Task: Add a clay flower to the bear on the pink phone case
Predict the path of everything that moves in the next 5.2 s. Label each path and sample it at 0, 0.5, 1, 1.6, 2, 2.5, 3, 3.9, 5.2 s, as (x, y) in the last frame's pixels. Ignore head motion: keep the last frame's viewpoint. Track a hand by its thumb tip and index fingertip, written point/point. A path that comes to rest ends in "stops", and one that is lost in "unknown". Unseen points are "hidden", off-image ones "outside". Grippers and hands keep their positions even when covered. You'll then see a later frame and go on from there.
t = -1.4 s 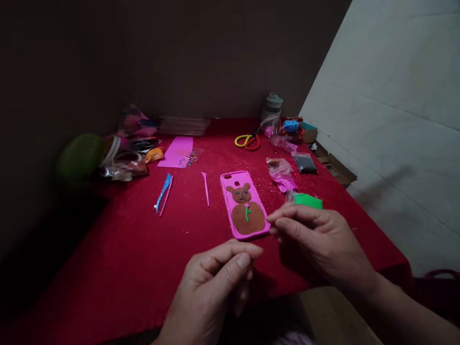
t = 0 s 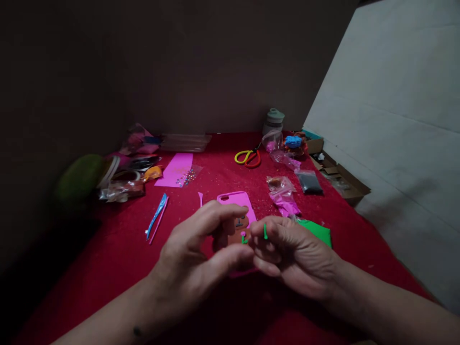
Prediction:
small piece of green clay: (265, 231) (256, 244) (256, 241) (260, 238) (257, 240) (249, 250) (247, 246) stops
left hand: (250, 247)/(250, 217) (250, 249)/(261, 240) (244, 248)/(254, 232) (229, 238)/(242, 230) (233, 239)/(244, 229) (247, 255)/(258, 250) (245, 248)/(253, 247) (243, 243)/(251, 245) (242, 245)/(251, 243)
right hand: (268, 226)/(256, 233) (254, 241)/(261, 255) (254, 242)/(249, 244) (257, 237)/(257, 247) (255, 238)/(249, 246) (245, 252)/(244, 256) (245, 248)/(252, 253) (247, 248)/(252, 252) (247, 253)/(252, 253)

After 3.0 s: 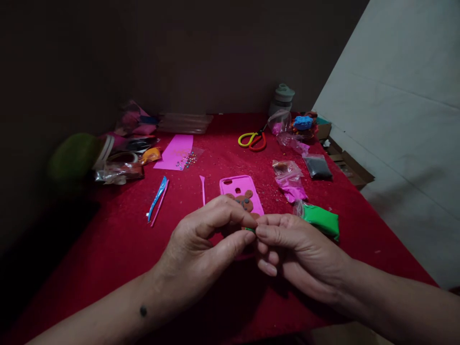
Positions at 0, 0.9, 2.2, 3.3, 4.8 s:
small piece of green clay: (254, 231) (252, 229) (253, 231) (258, 222) hidden
left hand: (251, 233)/(260, 232) (249, 228)/(257, 230) (247, 229)/(257, 228) (243, 217)/(244, 226) (290, 209)/(303, 207)
right hand: (252, 233)/(258, 238) (254, 233)/(258, 237) (254, 239)/(259, 238) (259, 219)/(258, 228) (312, 193)/(310, 201)

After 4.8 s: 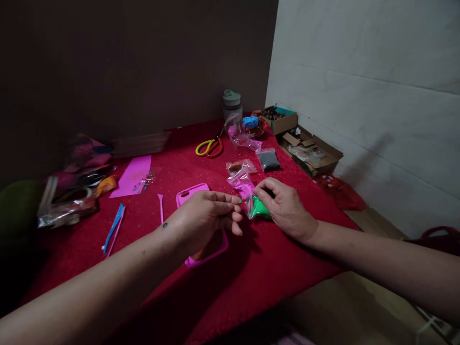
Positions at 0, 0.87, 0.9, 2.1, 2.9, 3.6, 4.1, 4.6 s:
left hand: (236, 209)/(242, 206) (249, 217)/(257, 220) (250, 218)/(258, 221) (175, 221)/(181, 216) (169, 224)/(176, 219) stops
right hand: (255, 189)/(256, 196) (254, 191)/(255, 197) (254, 191)/(255, 197) (218, 214)/(214, 206) (199, 204)/(217, 224) (201, 212)/(199, 214) (204, 211)/(215, 223) (203, 218)/(199, 223)

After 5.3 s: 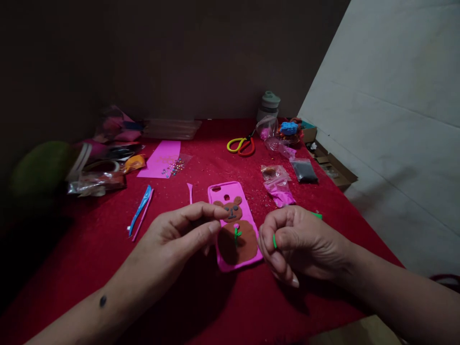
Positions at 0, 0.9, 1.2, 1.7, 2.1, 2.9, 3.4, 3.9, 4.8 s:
small piece of green clay: (275, 241) (257, 265) (255, 259) (254, 252) (253, 249) (236, 239) (236, 235) (236, 232) (236, 231)
left hand: (225, 226)/(230, 218) (258, 264)/(263, 271) (258, 264)/(255, 251) (252, 256)/(251, 255) (247, 252)/(255, 251) (229, 239)/(239, 239) (228, 226)/(232, 228) (229, 232)/(237, 230) (230, 231)/(237, 232)
right hand: (271, 241)/(269, 250) (253, 263)/(259, 271) (251, 257)/(254, 266) (250, 247)/(259, 259) (252, 242)/(261, 261) (262, 217)/(255, 229) (259, 220)/(252, 209) (259, 224)/(252, 212) (258, 225)/(250, 212)

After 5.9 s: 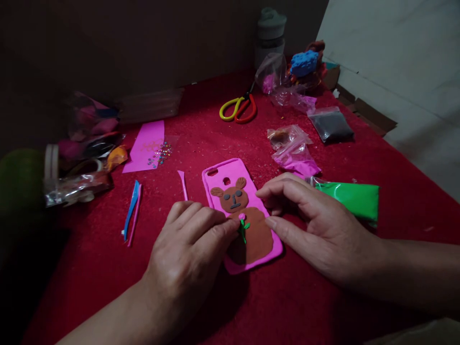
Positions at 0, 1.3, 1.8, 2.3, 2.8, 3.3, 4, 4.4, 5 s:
pink sculpting tool: (184, 187) (184, 187) (184, 187) (180, 185) (180, 186) (146, 185) (132, 240) (147, 273) (185, 261)
left hand: (231, 230)/(244, 226) (221, 247)/(239, 222) (190, 225)/(193, 232) (182, 198)/(179, 190) (170, 202)/(174, 197) (148, 199)/(152, 204) (153, 255)/(184, 234) (167, 280)/(193, 273) (188, 274)/(213, 259)
right hand: (271, 215)/(256, 203) (270, 212)/(258, 209) (272, 212)/(260, 206) (272, 213)/(260, 207) (272, 212)/(261, 207) (272, 209)/(261, 204) (273, 209)/(257, 203) (274, 211)/(258, 204) (275, 217)/(256, 189)

